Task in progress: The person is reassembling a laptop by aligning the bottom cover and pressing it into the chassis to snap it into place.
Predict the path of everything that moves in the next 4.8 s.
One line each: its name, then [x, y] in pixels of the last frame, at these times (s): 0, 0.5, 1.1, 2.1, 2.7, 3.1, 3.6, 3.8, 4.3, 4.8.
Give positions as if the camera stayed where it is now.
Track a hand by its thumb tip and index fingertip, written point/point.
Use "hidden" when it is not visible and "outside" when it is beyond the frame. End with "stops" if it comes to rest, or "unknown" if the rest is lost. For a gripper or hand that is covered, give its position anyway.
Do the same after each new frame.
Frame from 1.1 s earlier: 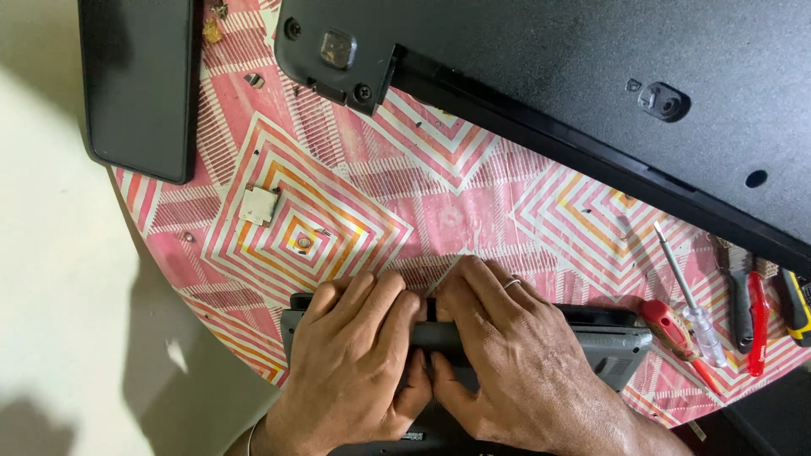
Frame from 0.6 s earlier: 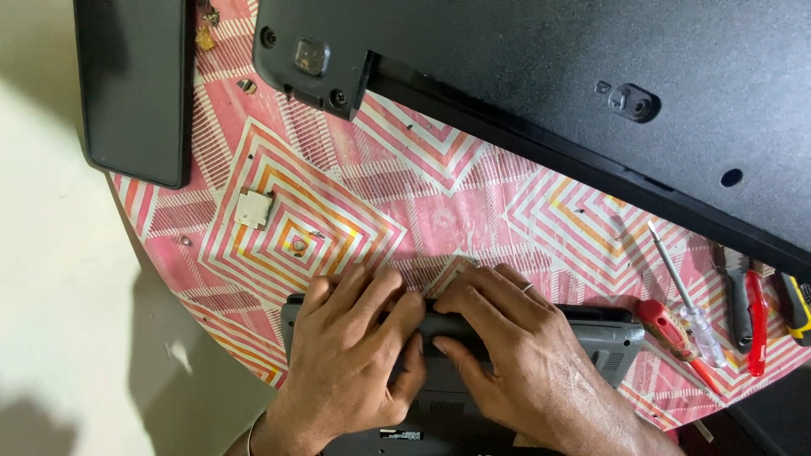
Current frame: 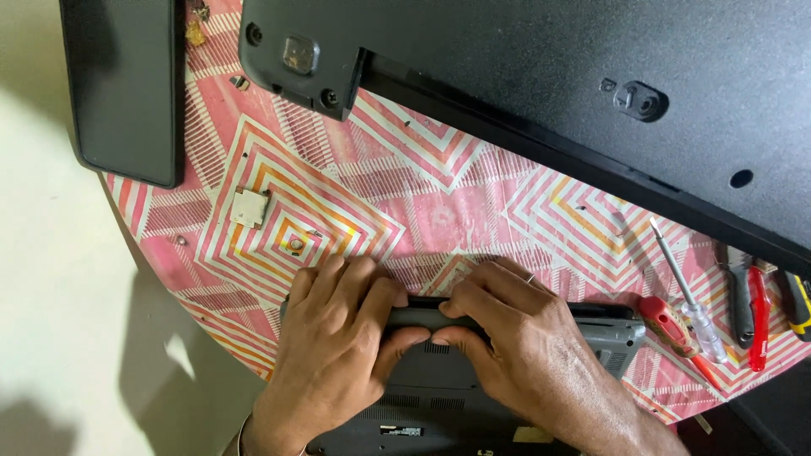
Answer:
dark gray laptop with vented bottom cover: [451, 395] [453, 407] [443, 425] [462, 452] [463, 385] [487, 419] [504, 422] [501, 406] [489, 454] [478, 454]
left hand: [424, 329]/[394, 309] [427, 335]/[390, 308] [433, 337]/[395, 330] [367, 394]/[368, 350] [363, 343]/[362, 307] [378, 358]/[372, 320] [543, 380]/[575, 345] [529, 362]/[568, 330] [455, 411]/[473, 366] [461, 422]/[458, 367]
right hand: [431, 328]/[451, 314] [440, 342]/[441, 324] [471, 335]/[448, 330] [551, 400]/[541, 371] [535, 332]/[529, 324] [586, 357]/[596, 343] [597, 390]/[646, 353] [591, 378]/[629, 345] [613, 426]/[660, 402] [614, 419]/[620, 373]

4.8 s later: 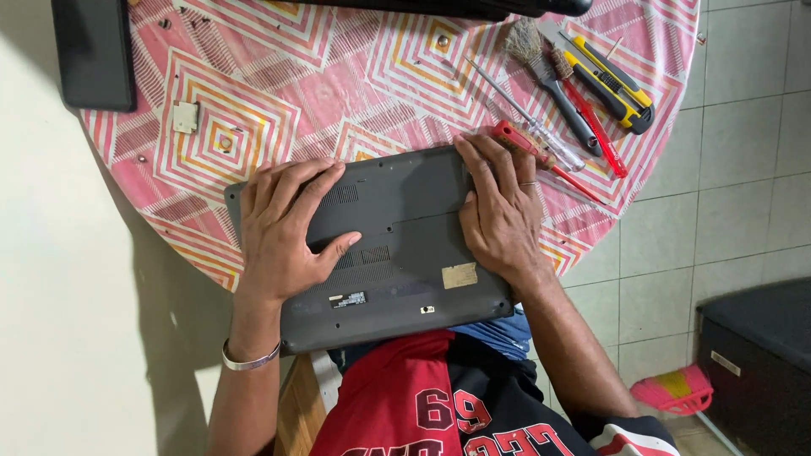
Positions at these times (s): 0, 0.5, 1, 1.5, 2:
dark gray laptop with vented bottom cover: [380, 244] [373, 247] [376, 249] [364, 257] [363, 256]
left hand: [364, 226]/[341, 166] [353, 221]/[333, 168] [340, 229]/[319, 174] [262, 235]/[221, 220] [267, 244]/[222, 217]
right hand: [474, 188]/[458, 141] [438, 199]/[446, 143] [433, 209]/[446, 147] [390, 225]/[387, 163] [377, 226]/[364, 170]

